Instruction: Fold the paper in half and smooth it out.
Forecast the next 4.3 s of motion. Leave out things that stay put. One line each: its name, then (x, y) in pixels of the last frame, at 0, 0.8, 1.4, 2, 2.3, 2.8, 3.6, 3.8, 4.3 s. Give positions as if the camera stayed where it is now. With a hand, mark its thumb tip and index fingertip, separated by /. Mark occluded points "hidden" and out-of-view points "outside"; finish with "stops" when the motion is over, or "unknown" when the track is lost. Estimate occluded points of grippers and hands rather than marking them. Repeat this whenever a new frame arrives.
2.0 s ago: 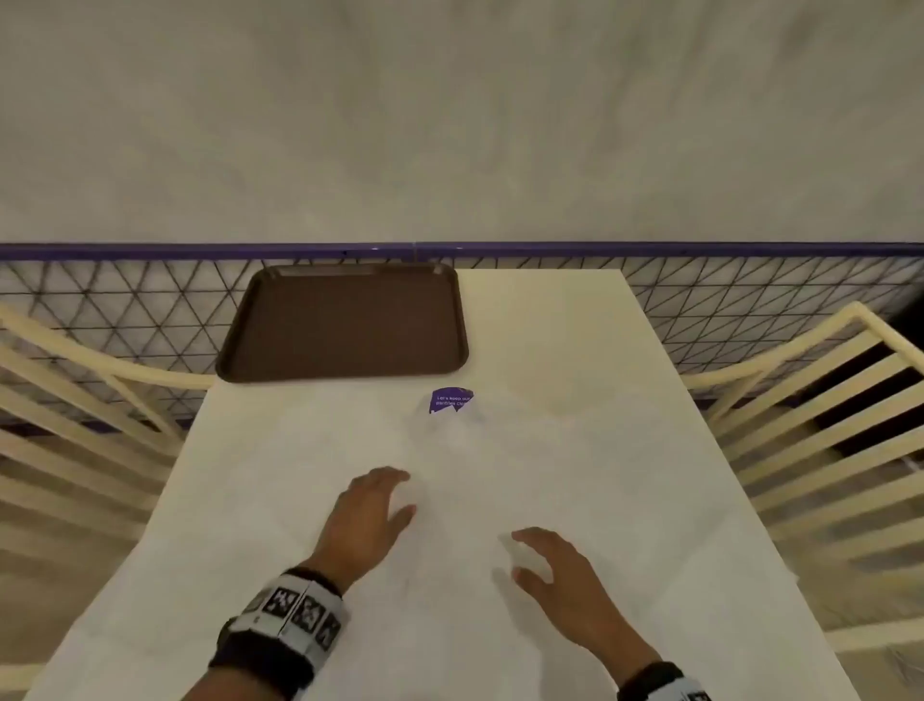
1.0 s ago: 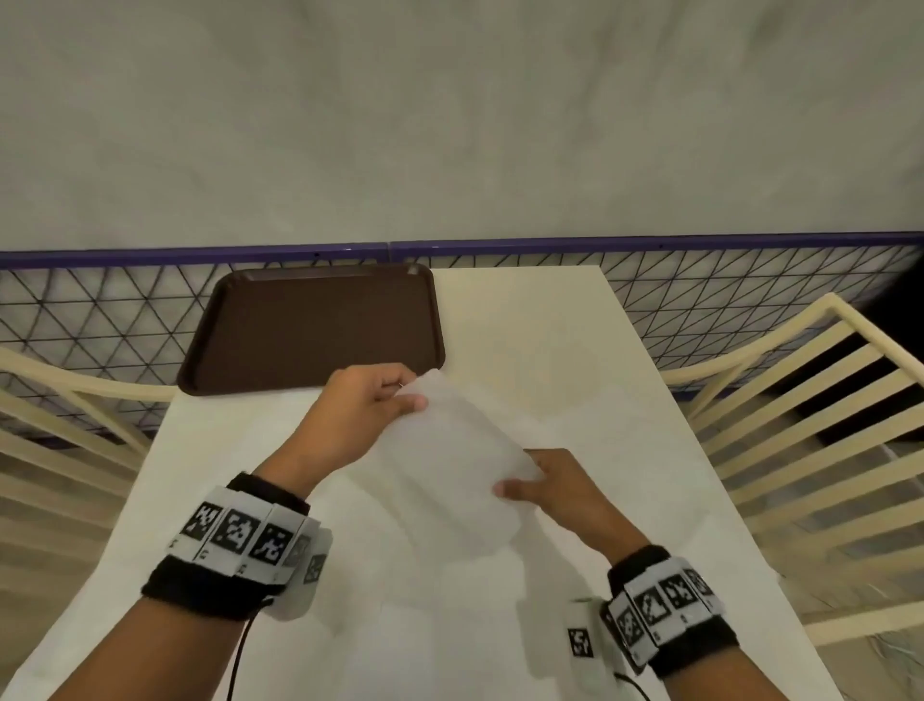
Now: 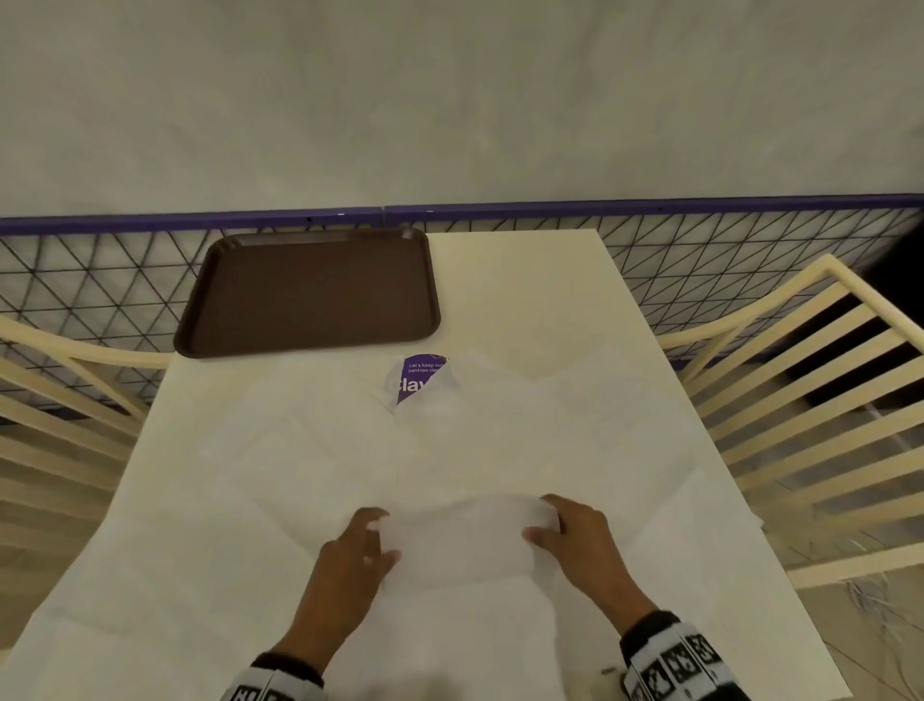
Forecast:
white paper sheet: (468, 546) (469, 558) (464, 547) (471, 509) (504, 435) (535, 301) (535, 326) stops
white paper sheet: hidden hidden hidden hidden hidden hidden hidden (516, 443) (501, 489)
left hand: (398, 547)/(394, 515) (421, 655)/(406, 558) (453, 539)/(438, 486) (450, 489)/(459, 473) (448, 407)/(436, 383) (481, 301)/(490, 296) (485, 377)/(479, 373) (513, 422)/(493, 405) (497, 515)/(502, 477)
right hand: (523, 528)/(527, 516) (531, 599)/(533, 554) (529, 603)/(525, 542) (480, 518)/(473, 479) (558, 448)/(563, 440) (580, 305)/(598, 302) (592, 356)/(596, 357) (599, 438)/(599, 441) (572, 539)/(569, 532)

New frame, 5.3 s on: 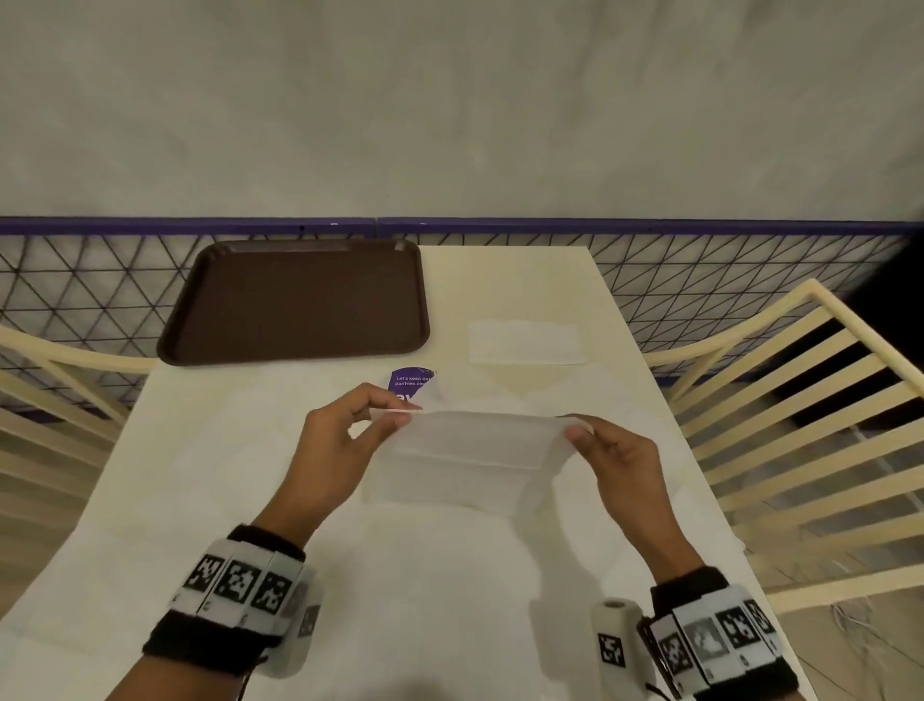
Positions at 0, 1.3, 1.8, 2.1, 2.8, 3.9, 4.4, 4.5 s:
white paper sheet: (474, 460) (454, 552) (462, 550) (469, 532) (504, 456) (523, 346) stops
left hand: (404, 418)/(411, 420) (451, 610)/(445, 547) (428, 584)/(421, 558) (473, 515)/(471, 481) (459, 460)/(456, 455) (474, 348)/(474, 338) (443, 505)/(447, 478) (443, 544)/(449, 501)
right hand: (569, 431)/(554, 423) (453, 608)/(460, 552) (517, 593)/(520, 545) (516, 606)/(520, 562) (550, 467)/(565, 461) (566, 343)/(584, 343) (566, 430)/(568, 415) (555, 474)/(557, 461)

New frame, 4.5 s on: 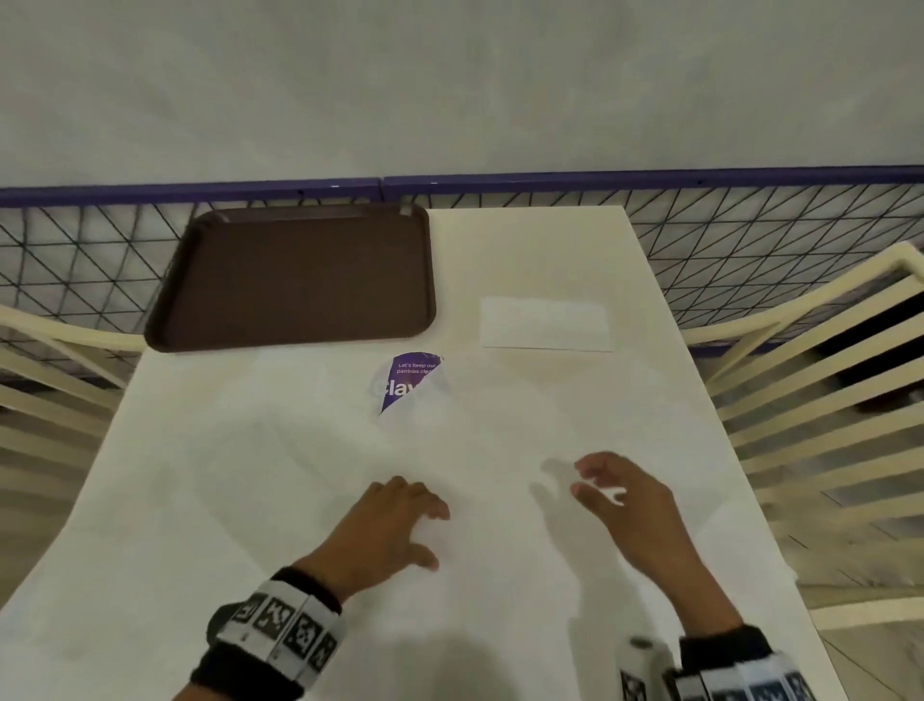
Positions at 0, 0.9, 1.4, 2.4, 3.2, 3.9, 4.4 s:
white paper sheet: (476, 542) (437, 590) (421, 538) (427, 564) (452, 536) (461, 528) (541, 320)
left hand: (443, 558)/(451, 508) (370, 535)/(391, 532) (327, 589)/(346, 585) (421, 622)/(426, 561) (420, 541)/(429, 466) (430, 508)/(436, 497) (476, 312)/(461, 301)
right hand: (571, 487)/(575, 472) (497, 541)/(501, 537) (494, 605)/(499, 592) (409, 638)/(421, 556) (488, 611)/(505, 548) (474, 520)/(461, 471) (600, 333)/(624, 330)

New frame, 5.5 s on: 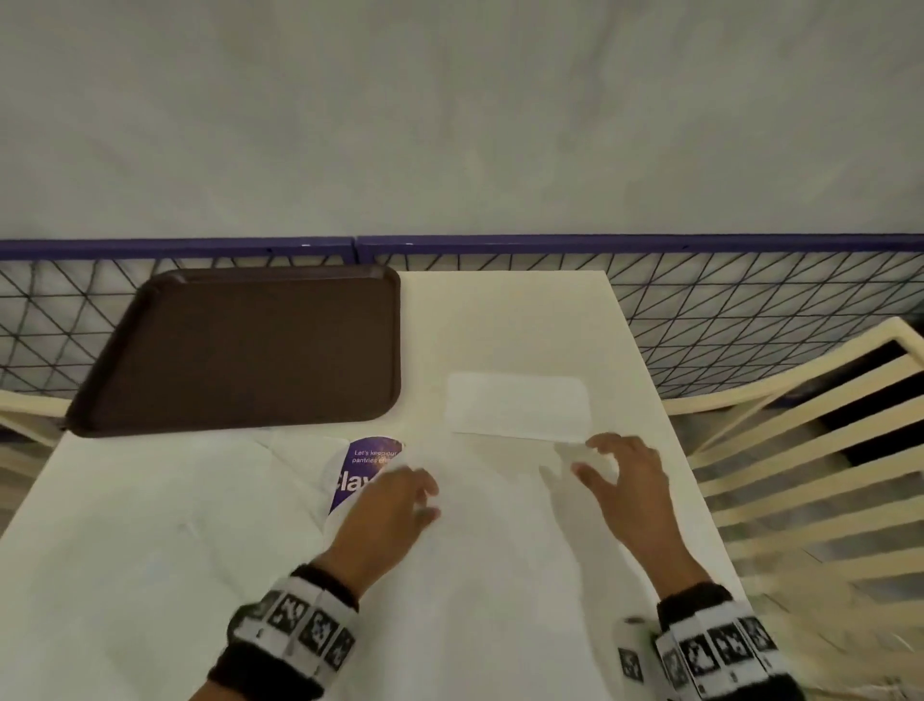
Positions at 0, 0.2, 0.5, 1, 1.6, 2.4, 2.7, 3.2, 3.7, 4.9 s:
white paper sheet: hidden (484, 594) (495, 613) (458, 586) outside (431, 681) (442, 680) (446, 645) (455, 672) (523, 397)
left hand: (440, 506)/(439, 489) (475, 601)/(451, 520) (471, 586)/(469, 539) (374, 546)/(370, 533) outside outside/(446, 646) outside/(415, 635) (396, 624)/(414, 547) (387, 623)/(377, 631) (464, 401)/(464, 380)
right hand: (573, 465)/(582, 448) (548, 584)/(555, 571) (516, 634)/(539, 546) (546, 525)/(545, 509) outside (483, 675)/(494, 607) outside/(483, 644) outside/(520, 645) outside/(492, 646) (569, 407)/(600, 410)

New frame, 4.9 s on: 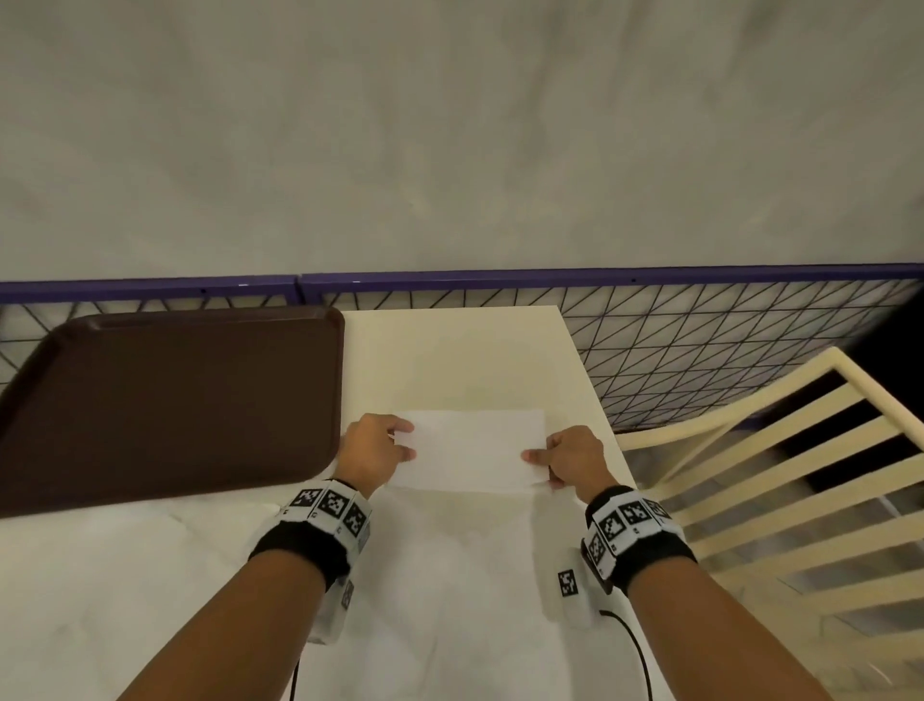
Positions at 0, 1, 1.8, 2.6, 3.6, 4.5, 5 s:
white paper sheet: (471, 449) (462, 491) stops
white paper sheet: hidden (383, 597) outside outside outside outside outside
left hand: (410, 453)/(410, 429) (346, 543)/(335, 524) outside outside outside outside/(238, 696) outside/(276, 692)
right hand: (523, 455)/(553, 459) (512, 676)/(513, 660) outside outside outside outside outside/(345, 696)

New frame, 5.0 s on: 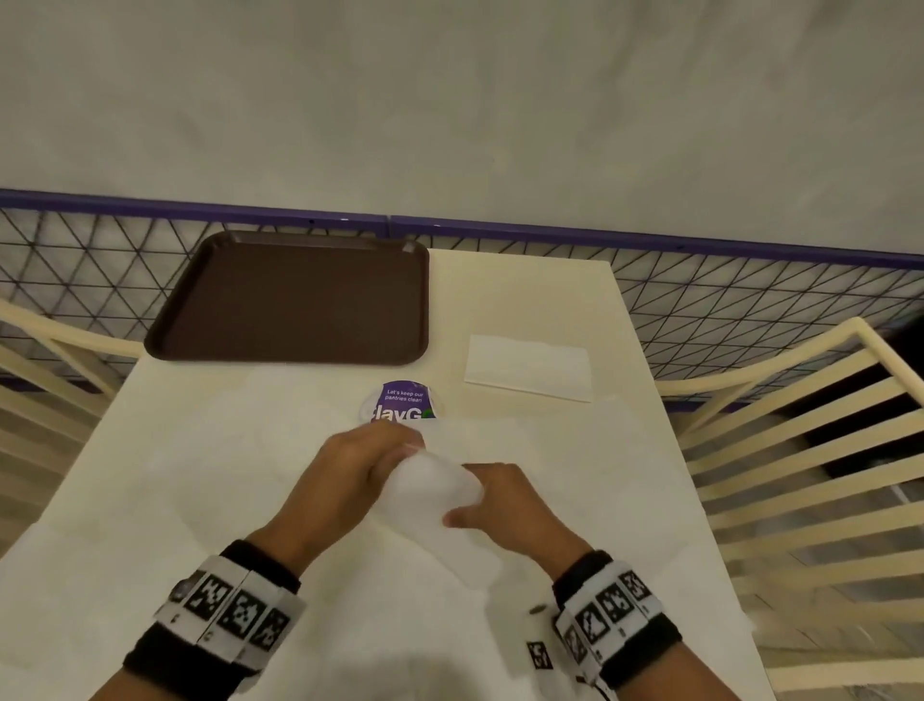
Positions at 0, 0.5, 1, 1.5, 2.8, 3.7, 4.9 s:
white paper sheet: (436, 513) (529, 361) (532, 368) stops
white paper sheet: hidden hidden hidden (255, 456) (209, 511) (352, 478) (406, 579)
left hand: (414, 446)/(423, 446) (458, 338)/(479, 339) (475, 370)/(482, 347) (392, 402)/(396, 383) (190, 447)/(195, 443) (275, 421)/(267, 356) (392, 607)/(405, 578)
right hand: (441, 516)/(446, 485) (575, 372)/(601, 374) (572, 378)/(597, 383) (577, 393)/(599, 365) (329, 617)/(316, 613) (449, 442)/(455, 433) (478, 570)/(487, 582)

